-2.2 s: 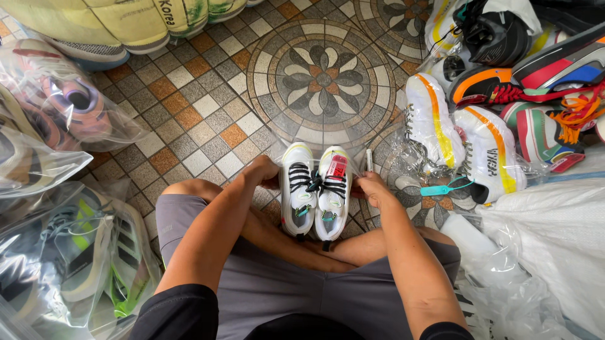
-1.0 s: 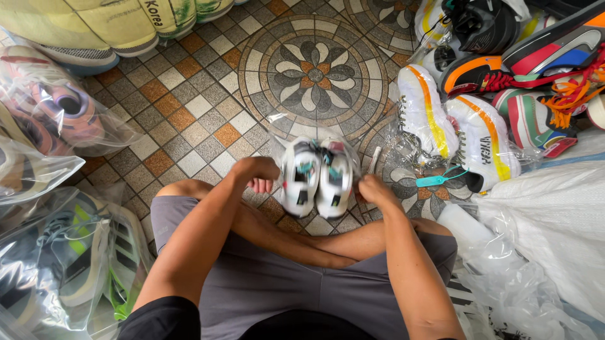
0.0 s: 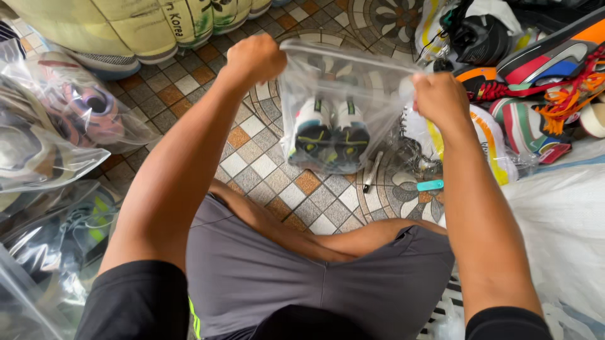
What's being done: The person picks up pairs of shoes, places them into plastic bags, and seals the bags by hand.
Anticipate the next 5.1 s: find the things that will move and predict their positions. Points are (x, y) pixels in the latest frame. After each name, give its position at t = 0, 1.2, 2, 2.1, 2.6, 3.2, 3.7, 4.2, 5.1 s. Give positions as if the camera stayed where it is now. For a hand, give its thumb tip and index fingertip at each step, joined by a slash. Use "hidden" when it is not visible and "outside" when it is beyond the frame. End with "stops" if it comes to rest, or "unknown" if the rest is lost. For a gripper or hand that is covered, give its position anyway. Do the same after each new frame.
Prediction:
white sneakers in clear zip bag: (331, 127) (315, 121) stops
left hand: (269, 57)/(271, 72) (306, 166)/(322, 143) (331, 200)/(332, 204) (332, 199)/(333, 202) (335, 199)/(335, 202) stops
right hand: (420, 78)/(414, 108) (342, 189)/(345, 167) (346, 192)/(347, 195) (344, 191)/(346, 195) (339, 197)/(340, 201) stops

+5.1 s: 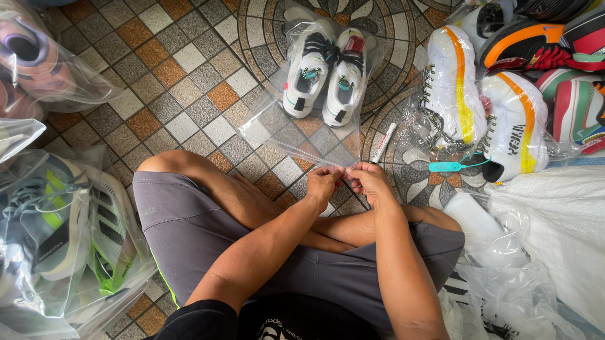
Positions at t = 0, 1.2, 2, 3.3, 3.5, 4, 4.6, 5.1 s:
left hand: (344, 167)/(344, 172) (342, 163)/(342, 169) (337, 159)/(337, 166) (328, 153)/(326, 160) (325, 155)/(325, 162) (320, 151)/(321, 159) (312, 148)/(315, 156) (306, 146)/(310, 149)
right hand: (346, 169)/(349, 170) (343, 168)/(346, 167) (343, 166)/(345, 166) (347, 164)/(350, 163) (348, 163)/(350, 162) (349, 162)/(351, 162) (351, 160)/(353, 161) (353, 159)/(357, 159)

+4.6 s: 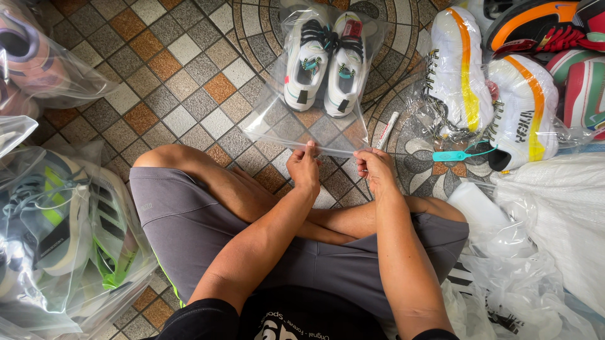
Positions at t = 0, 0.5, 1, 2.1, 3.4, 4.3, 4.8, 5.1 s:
white sneakers in clear zip bag: (324, 69) (325, 69) (325, 69) (326, 69) (325, 88) (329, 90) (328, 94) (331, 99)
left hand: (314, 141)/(316, 149) (307, 139)/(312, 142) (300, 137)/(306, 139) (314, 140)/(315, 148) (365, 79)/(349, 32) (355, 83)/(344, 52) (297, 82)/(290, 83) (304, 103)/(283, 102)
right hand: (354, 153)/(356, 153) (356, 151)/(359, 151) (360, 149)/(363, 150) (331, 141)/(333, 149) (322, 169)/(328, 177) (314, 161)/(324, 165) (345, 124)/(358, 119) (348, 133)/(358, 128)

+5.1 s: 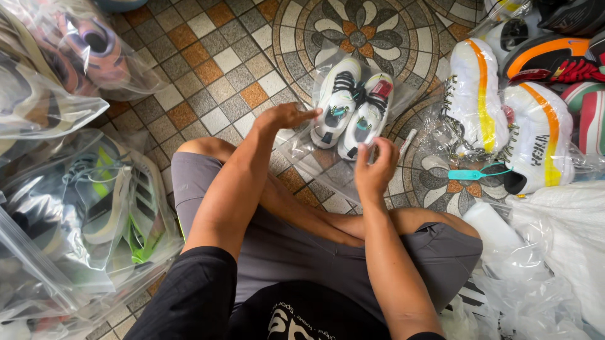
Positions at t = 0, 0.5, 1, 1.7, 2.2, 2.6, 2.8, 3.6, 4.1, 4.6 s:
left hand: (326, 111)/(306, 111) (284, 137)/(276, 137) (287, 143)/(288, 140) (288, 142)/(290, 138) (287, 142)/(290, 135) (288, 144)/(290, 134) (288, 145)/(291, 135) (356, 115)/(342, 91) (354, 99)/(337, 72) (355, 105)/(336, 74)
right hand: (364, 141)/(374, 138) (300, 168)/(302, 168) (300, 162)/(303, 162) (297, 159)/(301, 158) (301, 155)/(300, 157) (301, 156)/(299, 159) (301, 156)/(298, 158) (356, 133)/(375, 115) (363, 107)/(373, 94) (361, 106)/(365, 99)

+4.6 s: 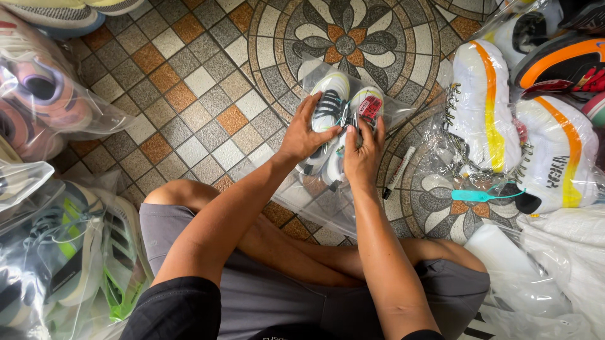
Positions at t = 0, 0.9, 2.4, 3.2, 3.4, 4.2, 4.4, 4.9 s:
white sneakers in clear zip bag: (340, 130) (338, 132) (338, 142) (339, 142) (320, 141) outside outside outside
left hand: (343, 129)/(321, 91) (272, 180)/(261, 174) (321, 203)/(304, 205) (329, 174)/(334, 175) (311, 173)/(320, 187) outside outside outside
right hand: (351, 128)/(356, 118) (298, 172)/(307, 140) (342, 183)/(352, 185) (378, 164)/(374, 163) (398, 142)/(403, 167) (387, 136)/(391, 159) (386, 137)/(389, 158) (397, 140)/(402, 162)

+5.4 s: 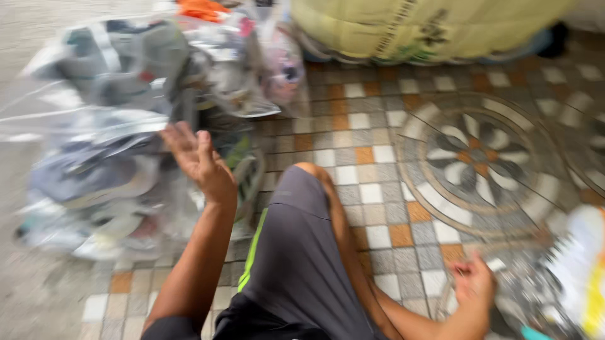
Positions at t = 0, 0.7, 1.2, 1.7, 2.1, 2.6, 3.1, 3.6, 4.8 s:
green and white sneaker with orange laces: outside outside outside outside outside outside (394, 199) (404, 215) (389, 172)
black, orange and blue sneaker with red laces: outside outside outside outside outside outside (456, 187) (456, 187) (456, 203)
left hand: (202, 138)/(163, 132) (396, 263)/(412, 251) (377, 276)/(419, 243) (378, 280)/(417, 246) (379, 281)/(418, 247) (424, 273)/(426, 241) (398, 167)/(379, 163) (407, 172)/(391, 155) (384, 174)/(383, 162)
right hand: (473, 251)/(470, 257) (408, 251)/(431, 240) (476, 234)/(477, 247) outside outside outside (424, 209)/(432, 200) (433, 222)/(442, 217) (426, 185)/(442, 170)

